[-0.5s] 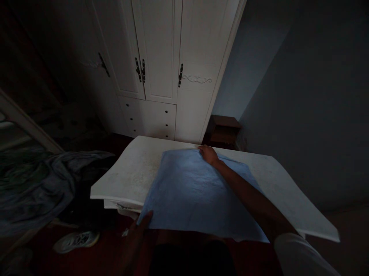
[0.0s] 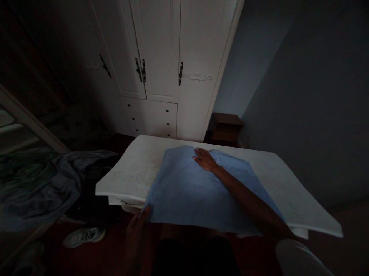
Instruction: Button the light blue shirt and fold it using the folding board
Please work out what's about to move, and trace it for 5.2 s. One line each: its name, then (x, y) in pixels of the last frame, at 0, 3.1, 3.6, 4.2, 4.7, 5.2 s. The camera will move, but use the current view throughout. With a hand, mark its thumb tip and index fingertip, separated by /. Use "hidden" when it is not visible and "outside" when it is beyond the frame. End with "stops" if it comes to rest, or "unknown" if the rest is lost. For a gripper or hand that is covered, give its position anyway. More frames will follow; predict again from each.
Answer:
light blue shirt: (202, 190) (207, 189) (208, 189) (208, 191) (210, 195) (212, 197)
right hand: (193, 158)/(194, 150) (217, 157)/(217, 158) (208, 154)/(206, 148) (197, 159)/(198, 150) (159, 167)/(163, 160) unknown

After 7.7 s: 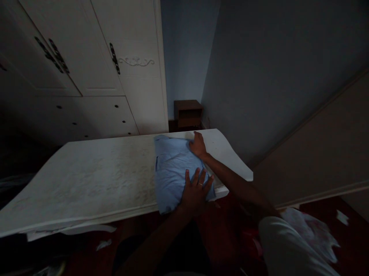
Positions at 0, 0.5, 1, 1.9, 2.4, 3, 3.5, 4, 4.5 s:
left hand: (217, 204)/(213, 177) (213, 198)/(215, 180) (209, 204)/(209, 188) (175, 208)/(174, 188) (162, 221)/(155, 209) (164, 208)/(169, 190) (167, 208)/(160, 197) (162, 209)/(170, 195) (161, 217)/(164, 199)
right hand: (189, 142)/(191, 132) (153, 148)/(155, 140) (158, 145)/(157, 140) (159, 142)/(161, 137) (169, 142)/(169, 141) (176, 141)/(176, 144) (201, 157)/(202, 154) (210, 194)/(215, 193) (216, 196)/(216, 193)

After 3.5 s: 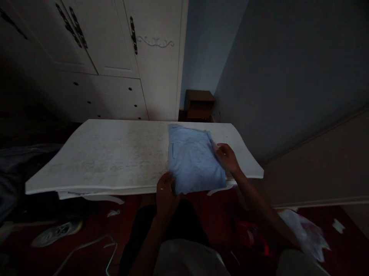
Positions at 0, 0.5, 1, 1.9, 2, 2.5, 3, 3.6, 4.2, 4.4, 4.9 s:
left hand: (180, 189)/(175, 179) (176, 190)/(185, 178) (176, 196)/(179, 181) (178, 186)/(175, 189) (176, 184)/(176, 187) (173, 183)/(176, 184) (179, 186)/(178, 189) (181, 188)/(178, 187) (183, 187)/(179, 186) stops
right hand: (216, 148)/(216, 145) (222, 183)/(225, 184) (227, 185)/(226, 184) (234, 177)/(236, 168) (229, 161)/(229, 153) (200, 136)/(204, 137) (209, 131)/(210, 131) (205, 141)/(211, 140) (207, 151)/(210, 147) (210, 150)/(213, 145) (216, 160)/(220, 157)

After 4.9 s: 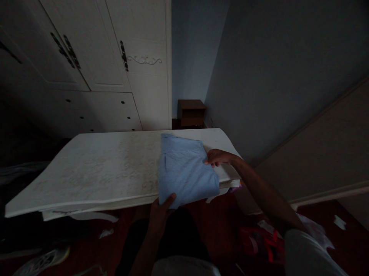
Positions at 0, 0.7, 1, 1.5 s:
right hand: (205, 164)/(209, 161) (212, 173)/(213, 170) (211, 170)/(215, 168) (175, 169)/(177, 154)

